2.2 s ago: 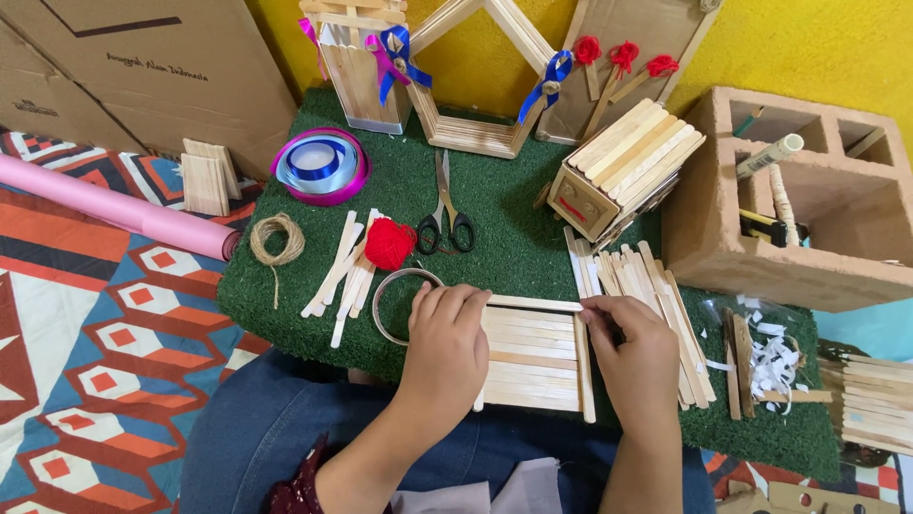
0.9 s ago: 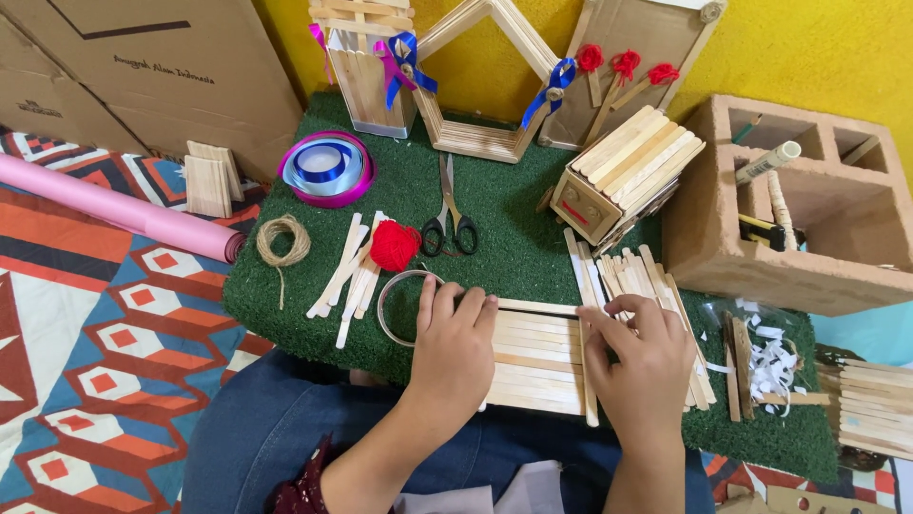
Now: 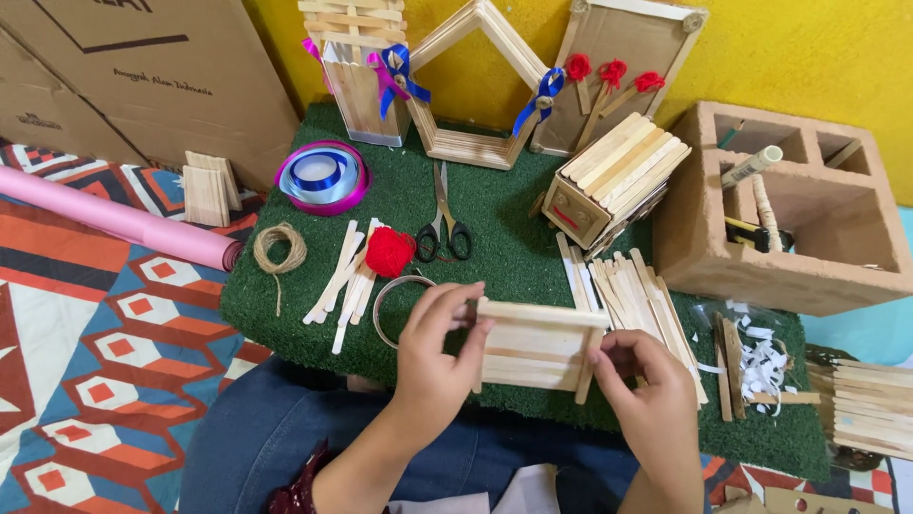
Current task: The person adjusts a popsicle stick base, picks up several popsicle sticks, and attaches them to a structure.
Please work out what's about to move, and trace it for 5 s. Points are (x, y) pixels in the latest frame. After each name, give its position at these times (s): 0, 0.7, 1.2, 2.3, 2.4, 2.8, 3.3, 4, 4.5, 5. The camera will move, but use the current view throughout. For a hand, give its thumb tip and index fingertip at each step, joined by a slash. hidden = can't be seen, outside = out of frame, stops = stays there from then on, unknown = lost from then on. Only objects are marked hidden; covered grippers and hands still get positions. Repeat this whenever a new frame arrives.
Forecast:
square popsicle stick base: (535, 347) (544, 361) (545, 363) (521, 394) (520, 395) (522, 395) (519, 384) (518, 384) (518, 381) (550, 396)
left hand: (483, 320)/(482, 289) (489, 336)/(489, 318) (483, 341)/(487, 333) (501, 338)/(505, 335) (501, 337)/(505, 336) (501, 335)/(505, 337) (494, 331)/(506, 318) (466, 321)/(485, 321) (472, 328)/(485, 323) (509, 413)/(509, 384)
right hand: (594, 354)/(598, 353) (599, 387)/(594, 363) (604, 369)/(600, 358) (542, 340)/(541, 338) (543, 337)/(540, 338) (546, 337)/(540, 340) (551, 355)/(558, 322) (573, 343)/(570, 345) (562, 392)/(590, 351) (594, 370)/(594, 354)

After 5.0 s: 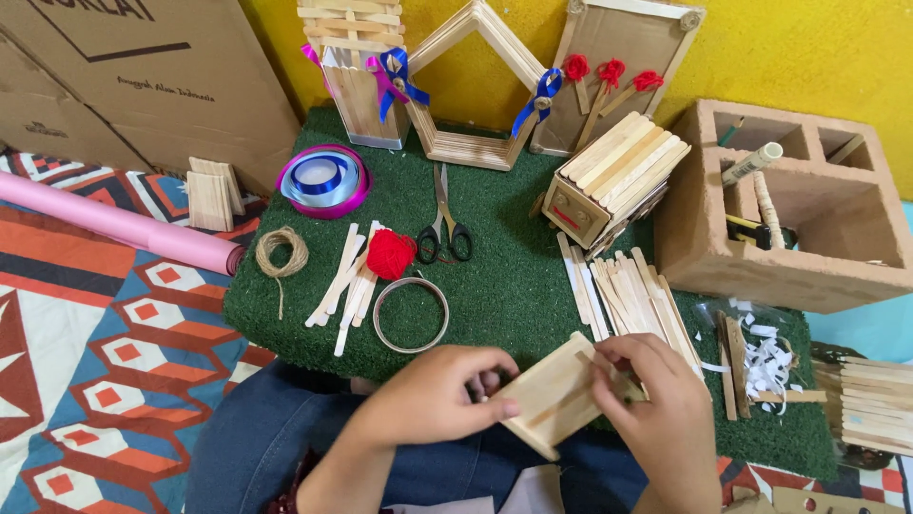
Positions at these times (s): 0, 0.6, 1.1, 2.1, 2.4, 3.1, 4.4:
square popsicle stick base: (556, 395) (562, 361) (532, 327) (524, 350) stops
single wooden popsicle stick: (338, 287) (338, 287) (338, 287) (334, 282) (333, 281) (348, 280) (552, 421)
left hand: (516, 413)/(515, 383) (523, 355)/(531, 333) (487, 323)/(496, 301) (389, 306)/(378, 279) (325, 286)/(323, 271) (334, 294)/(337, 291) (542, 410)/(539, 404)
right hand: (601, 369)/(600, 353) (650, 354)/(681, 319) (580, 379)/(584, 347) (595, 382)/(595, 367) (698, 371)/(676, 365) (745, 362)/(738, 352) (566, 407)/(564, 398)

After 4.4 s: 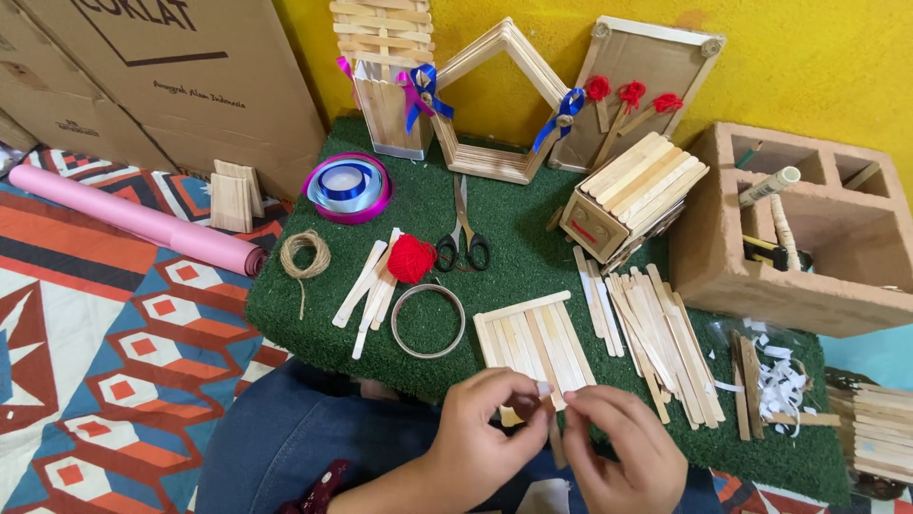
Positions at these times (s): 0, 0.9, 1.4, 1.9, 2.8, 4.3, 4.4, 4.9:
single wooden popsicle stick: (555, 421) hidden hidden hidden hidden (547, 428) (550, 418) (576, 426)
left hand: (546, 411)/(543, 403) (548, 447)/(550, 440) (545, 439)/(549, 430) (545, 436)/(548, 429) (542, 427)/(542, 422) (555, 422)/(556, 412) (553, 424)/(554, 413) (560, 467)/(575, 418)
right hand: (569, 407)/(568, 398) (557, 431)/(559, 425) (556, 430)/(555, 415) (559, 420)/(557, 408) (560, 410)/(555, 397) (571, 402)/(569, 396) (567, 402)/(566, 395) (587, 411)/(585, 426)

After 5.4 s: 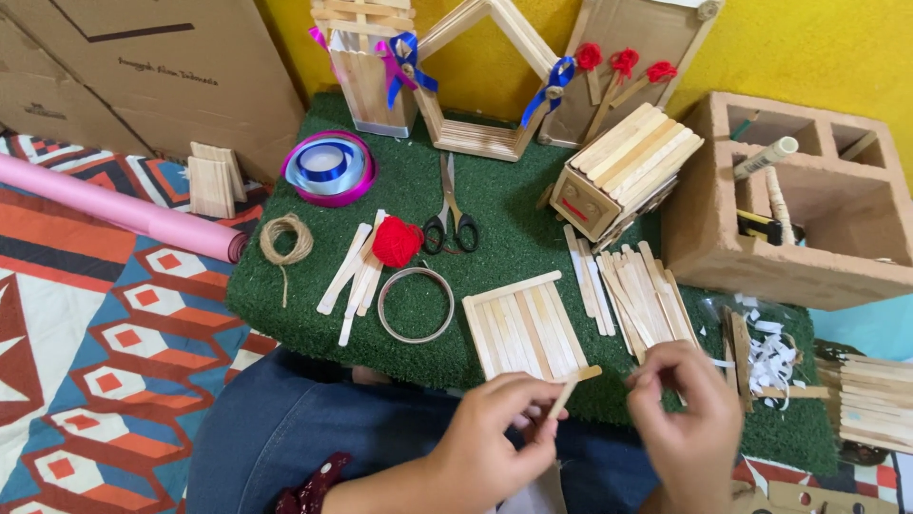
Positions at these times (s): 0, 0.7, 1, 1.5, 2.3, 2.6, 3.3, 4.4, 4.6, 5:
square popsicle stick base: (526, 336) (526, 336) (526, 336) (526, 336) (536, 345) (533, 324) (548, 324) (527, 349) stops
single wooden popsicle stick: (555, 408) (470, 320) (484, 330) (542, 353) (687, 337) (673, 372) (650, 374) (548, 341) (523, 359) (503, 340)
left hand: (551, 424)/(567, 404) (464, 311)/(442, 265) (478, 325)/(452, 280) (453, 327)/(436, 264) (491, 326)/(493, 309) (481, 301)/(482, 289) (482, 309)/(490, 290) (510, 369)/(515, 333) (523, 364)/(524, 341) (515, 353)/(514, 345)
right hand: (651, 381)/(636, 380) (725, 354)/(723, 354) (612, 380)/(628, 350) (556, 376)/(552, 368) (685, 353)/(692, 355) (651, 382)/(643, 383) (621, 375)/(620, 373) (566, 375)/(563, 362) (549, 383)/(544, 375) (554, 380)/(546, 371)

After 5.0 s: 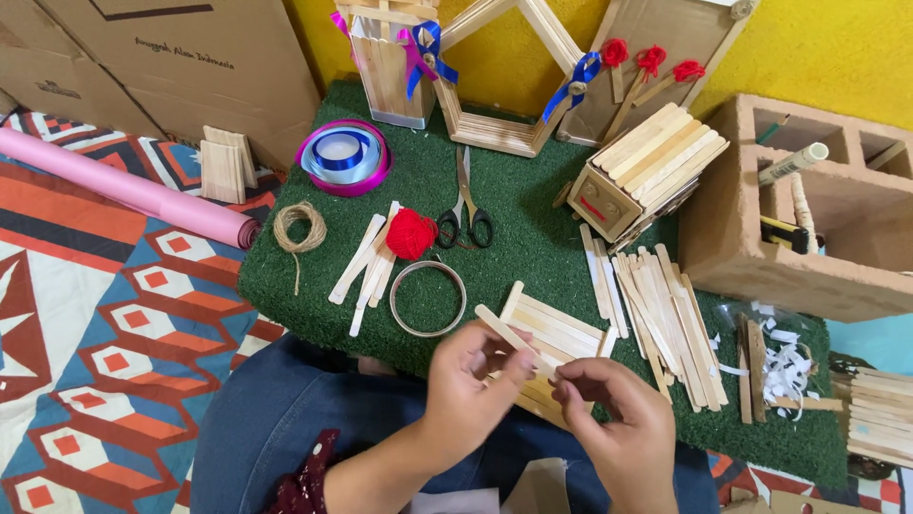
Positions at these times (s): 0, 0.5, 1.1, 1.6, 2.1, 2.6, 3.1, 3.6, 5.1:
single wooden popsicle stick: (518, 343) (500, 365) (513, 366) (515, 366) (511, 362) (507, 361) (514, 365) (512, 369) (480, 323)
left hand: (531, 357)/(529, 349) (543, 363)/(543, 368) (537, 359)/(529, 380) (537, 360)/(525, 381) (536, 358)/(527, 378) (535, 359)/(527, 375) (538, 359)/(526, 379) (537, 362)/(525, 383) (516, 346)/(521, 344)
right hand: (567, 386)/(560, 376) (566, 367)/(561, 366) (551, 371)/(552, 365) (545, 374)/(551, 368) (546, 374)/(551, 368) (548, 374)/(550, 371) (551, 370)/(551, 368) (548, 377)/(550, 368) (758, 368)/(748, 363)

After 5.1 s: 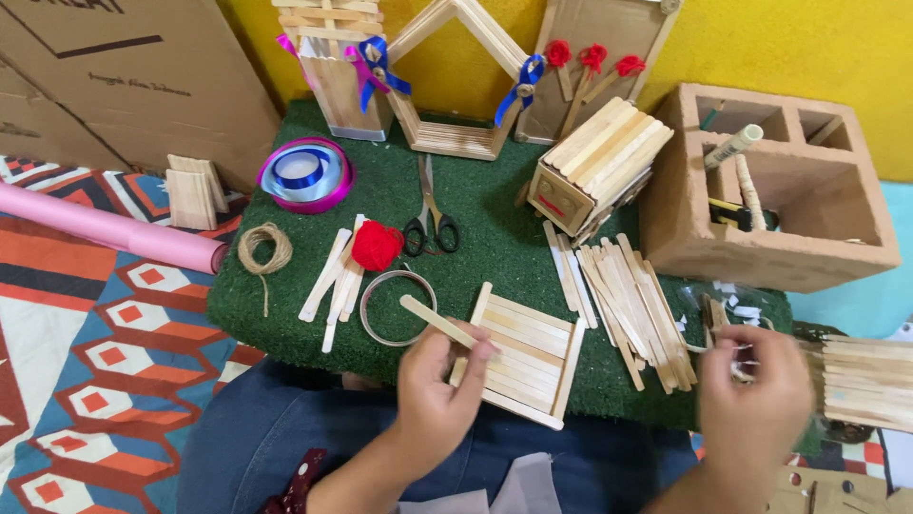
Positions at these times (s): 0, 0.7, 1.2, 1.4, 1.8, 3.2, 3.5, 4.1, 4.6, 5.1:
single wooden popsicle stick: (448, 327) (529, 315) (538, 301) (524, 311) (523, 312) (529, 314) (528, 314) (532, 314) (531, 317) (532, 323)
left hand: (485, 346)/(489, 343) (491, 294)/(512, 275) (480, 299)/(491, 247) (486, 317)/(484, 277) (485, 319)/(487, 284) (483, 305)/(488, 301) (483, 304)/(488, 301) (485, 303)/(489, 289) (478, 299)/(485, 286) (479, 302)/(486, 297)
right hand: (725, 345)/(715, 340) (624, 345)/(626, 328) (582, 331)/(582, 323) (572, 330)/(571, 324) (572, 330)/(570, 326) (586, 337)/(577, 329) (584, 338)/(572, 330) (588, 334)/(579, 322) (589, 342)/(582, 328) (586, 343)/(586, 330)

